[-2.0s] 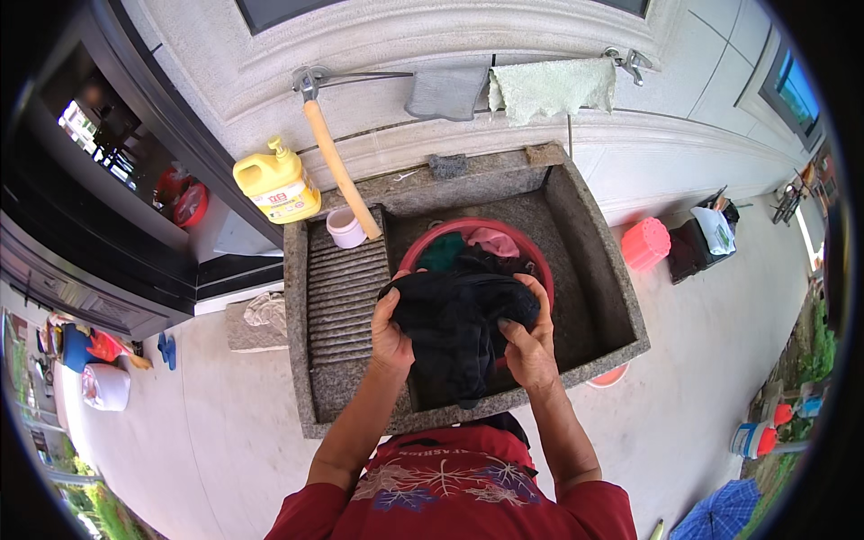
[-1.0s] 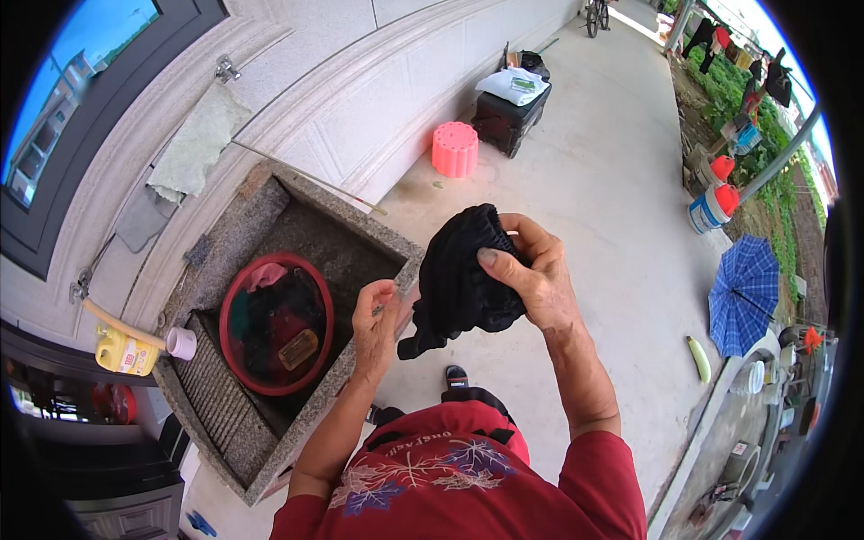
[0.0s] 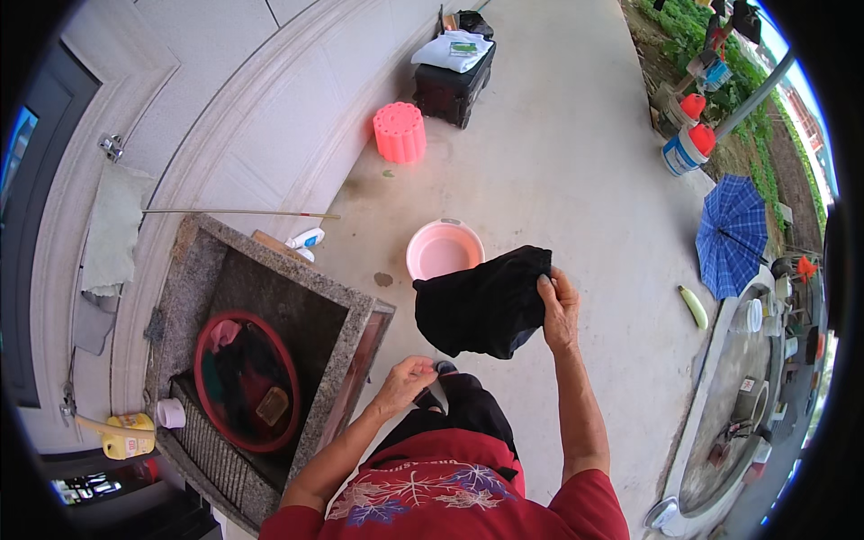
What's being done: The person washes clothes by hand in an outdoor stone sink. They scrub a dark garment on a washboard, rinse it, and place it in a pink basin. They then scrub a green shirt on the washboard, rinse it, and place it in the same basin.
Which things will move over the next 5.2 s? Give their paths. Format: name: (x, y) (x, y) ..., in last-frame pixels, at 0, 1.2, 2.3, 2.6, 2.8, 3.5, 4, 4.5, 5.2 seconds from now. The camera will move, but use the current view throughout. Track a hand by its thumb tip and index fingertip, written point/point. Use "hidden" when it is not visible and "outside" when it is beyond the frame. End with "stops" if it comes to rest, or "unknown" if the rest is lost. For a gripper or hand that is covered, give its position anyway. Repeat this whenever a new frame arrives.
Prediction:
black garment: (483, 305) (466, 307) (435, 278) (435, 278) (435, 278) (470, 282) (458, 220) (328, 226) (328, 226)
pink plastic basin: (445, 254) (445, 254) (445, 254) (445, 254) (447, 250) (470, 248) (445, 214) (286, 227) (232, 254)
left hand: (439, 376)/(433, 361) (461, 292)/(477, 289) (429, 302)/(423, 313) (415, 309)/(407, 316) (424, 304)/(410, 309) (470, 289)/(462, 277) (448, 239)/(423, 210) (304, 343)/(286, 338) (270, 368)/(261, 364)
right hand: (536, 284)/(532, 276) (501, 289)/(493, 281) (482, 305)/(481, 308) (465, 296)/(469, 302) (458, 288)/(460, 291) (499, 306)/(496, 307) (504, 256)/(500, 254) (369, 246)/(373, 247) (298, 275)/(303, 277)

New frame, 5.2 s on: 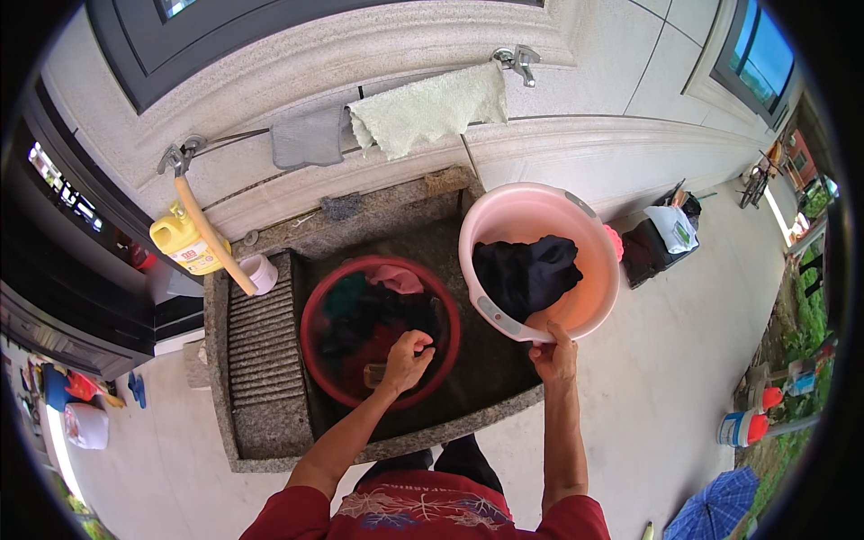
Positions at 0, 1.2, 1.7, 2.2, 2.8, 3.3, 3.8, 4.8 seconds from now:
pink plastic basin: (539, 262) (539, 246) (563, 304) (563, 350) (556, 350) stops
wooden scrub brush: (375, 375) (375, 375) (375, 375) (375, 375) (375, 375) (399, 362) (430, 350) (430, 350)
wet black cloth: hidden hidden hidden hidden (427, 320) (427, 320) (427, 320) (364, 326)
left hand: (433, 351)/(429, 340) (448, 280)/(446, 272) (439, 326)/(438, 320) (368, 363)/(366, 357) (350, 370)/(352, 357) (355, 346)/(351, 317) (379, 385)/(375, 359) (322, 361)/(315, 347)
right hand: (553, 322)/(552, 325) (565, 309)/(562, 310) (579, 370)/(575, 375) (564, 410)/(560, 417) (403, 402)/(404, 378) (398, 368)/(389, 337) (378, 322)/(378, 294) (395, 275)/(390, 280)

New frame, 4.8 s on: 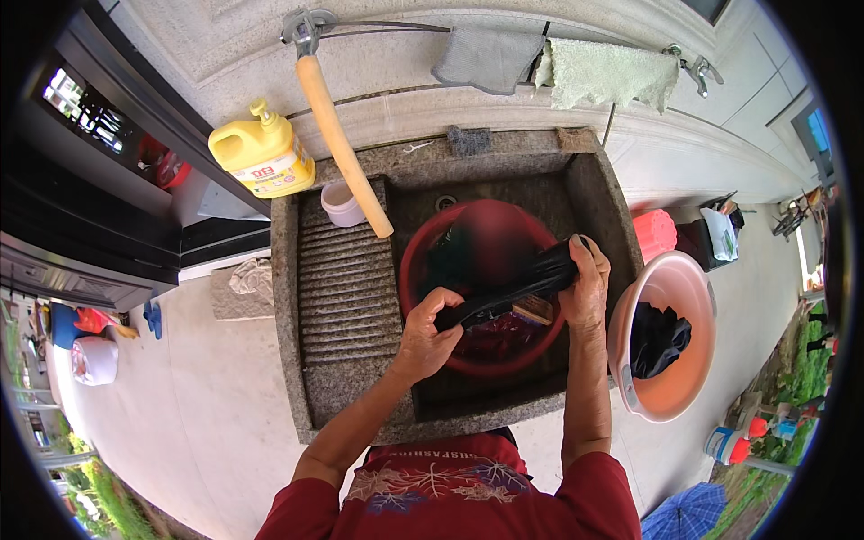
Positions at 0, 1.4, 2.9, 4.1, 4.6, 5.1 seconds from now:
green shirt with white stripes: (447, 256) (438, 323) (456, 302) (444, 305) (337, 347) (367, 328)
left hand: (461, 326)/(459, 310) (430, 285)/(454, 294) (455, 295)/(443, 280) (369, 288)/(384, 274) (270, 347)/(286, 335) (392, 386)/(367, 364)
right hand: (570, 241)/(564, 245) (445, 320)/(437, 310) (473, 266)/(475, 257) (502, 290)/(510, 302) (370, 386)/(373, 379) (341, 316)/(351, 295)

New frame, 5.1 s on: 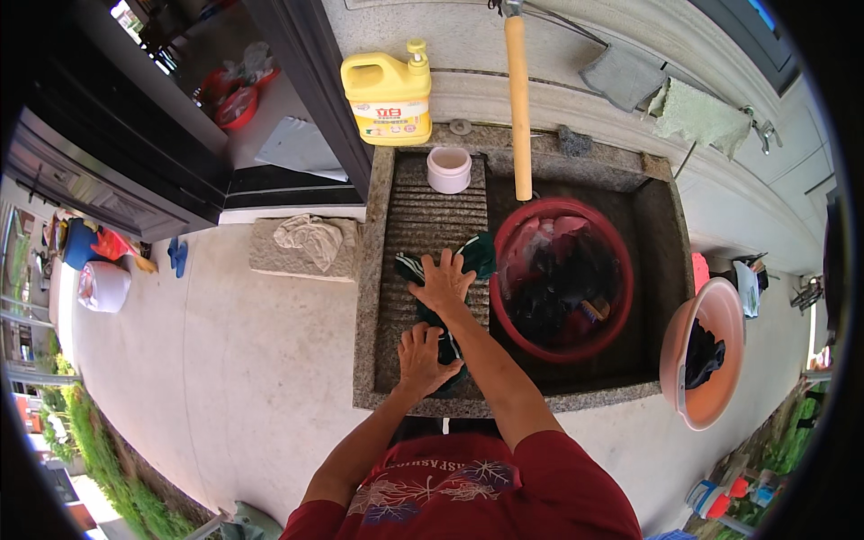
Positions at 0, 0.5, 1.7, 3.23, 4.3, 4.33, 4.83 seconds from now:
green shirt with white stripes: (443, 297) (449, 317) (442, 319) (453, 289) (445, 296) (447, 296) (454, 344)
left hand: (458, 360)/(439, 333) (468, 349)/(425, 296) (476, 352)/(436, 300) (468, 337)/(437, 291) (462, 350)/(438, 304) (462, 356)/(441, 310) (464, 362)/(427, 311)
right hand: (419, 281)/(434, 262) (431, 271)/(432, 263) (430, 307)/(444, 311) (439, 196)/(437, 188) (452, 266)/(457, 249) (451, 252)/(459, 235) (439, 308)/(449, 304)

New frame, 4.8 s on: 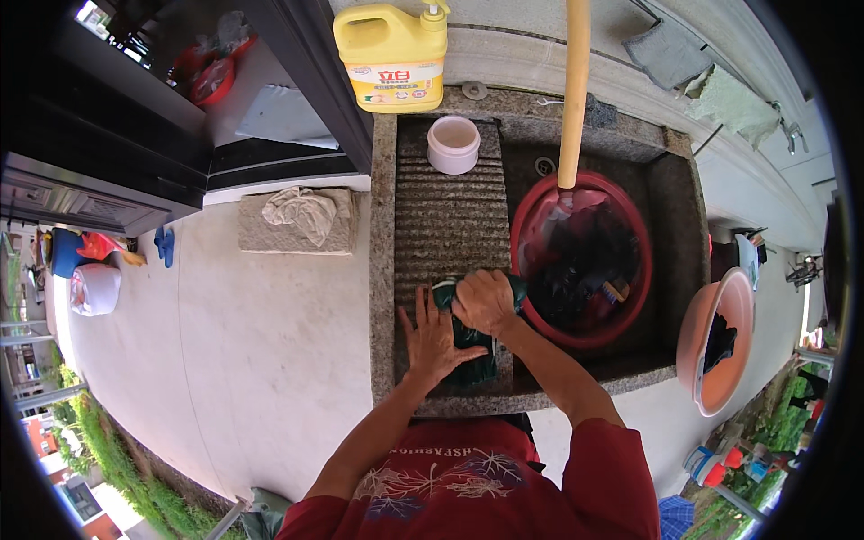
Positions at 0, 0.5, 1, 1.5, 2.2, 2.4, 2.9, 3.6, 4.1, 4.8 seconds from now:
green shirt with white stripes: (474, 332) (474, 327) (477, 329) (476, 334) (471, 299) (464, 315) (474, 309) (468, 318) (464, 276) (459, 305)
left hand: (484, 350)/(442, 295) (484, 346)/(439, 290) (487, 351)/(444, 291) (484, 348)/(443, 289) (479, 332)/(443, 286) (480, 348)/(440, 284) (484, 354)/(442, 284) (481, 349)/(434, 285) (454, 317)/(435, 297) (471, 337)/(420, 287)
right hand: (456, 294)/(467, 289) (452, 289)/(462, 292) (455, 286)/(463, 289) (457, 296)/(467, 296) (458, 231)/(468, 231) (442, 285)/(450, 275) (451, 244)/(464, 239) (454, 319)/(453, 305) (469, 193)/(468, 205) (442, 253)/(449, 253)

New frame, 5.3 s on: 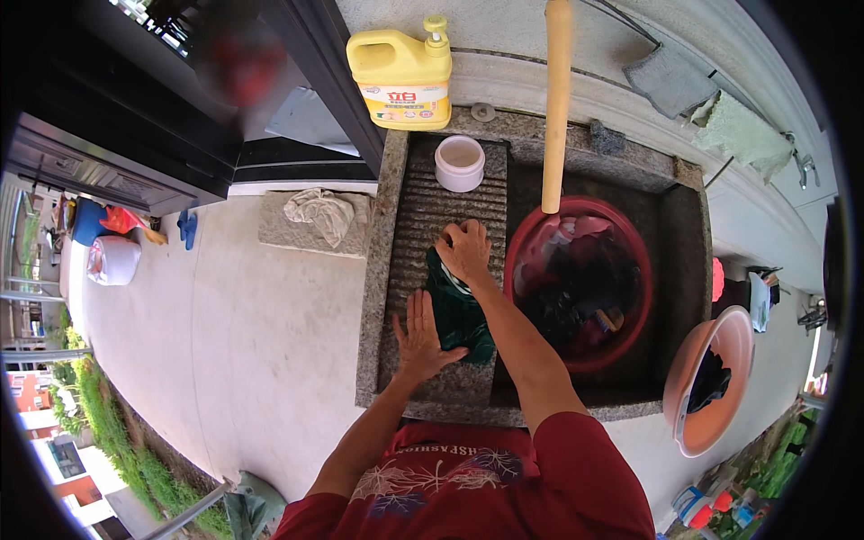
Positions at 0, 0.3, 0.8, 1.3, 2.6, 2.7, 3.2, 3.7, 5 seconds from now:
green shirt with white stripes: (458, 308) (467, 340) (461, 338) (447, 322) (458, 280) (458, 280) (458, 280) (458, 280) (428, 279)
wooden scrub brush: (609, 319) (609, 319) (609, 319) (609, 319) hidden hidden (626, 290) (541, 272) (467, 226)
left hand: (469, 350)/(428, 297) (473, 359)/(433, 302) (471, 364)/(425, 295) (460, 359)/(424, 298) (465, 348)/(421, 290) (464, 348)/(420, 289) (468, 345)/(423, 288) (467, 349)/(423, 294) (388, 273)/(386, 258)
right hand: (441, 243)/(450, 235) (435, 301)/(440, 290) (431, 291)/(444, 294) (431, 315)/(446, 318) (580, 314)/(596, 293) (578, 315)/(595, 294) (618, 300)/(620, 268) (527, 287)/(528, 254) (462, 231)/(470, 199)

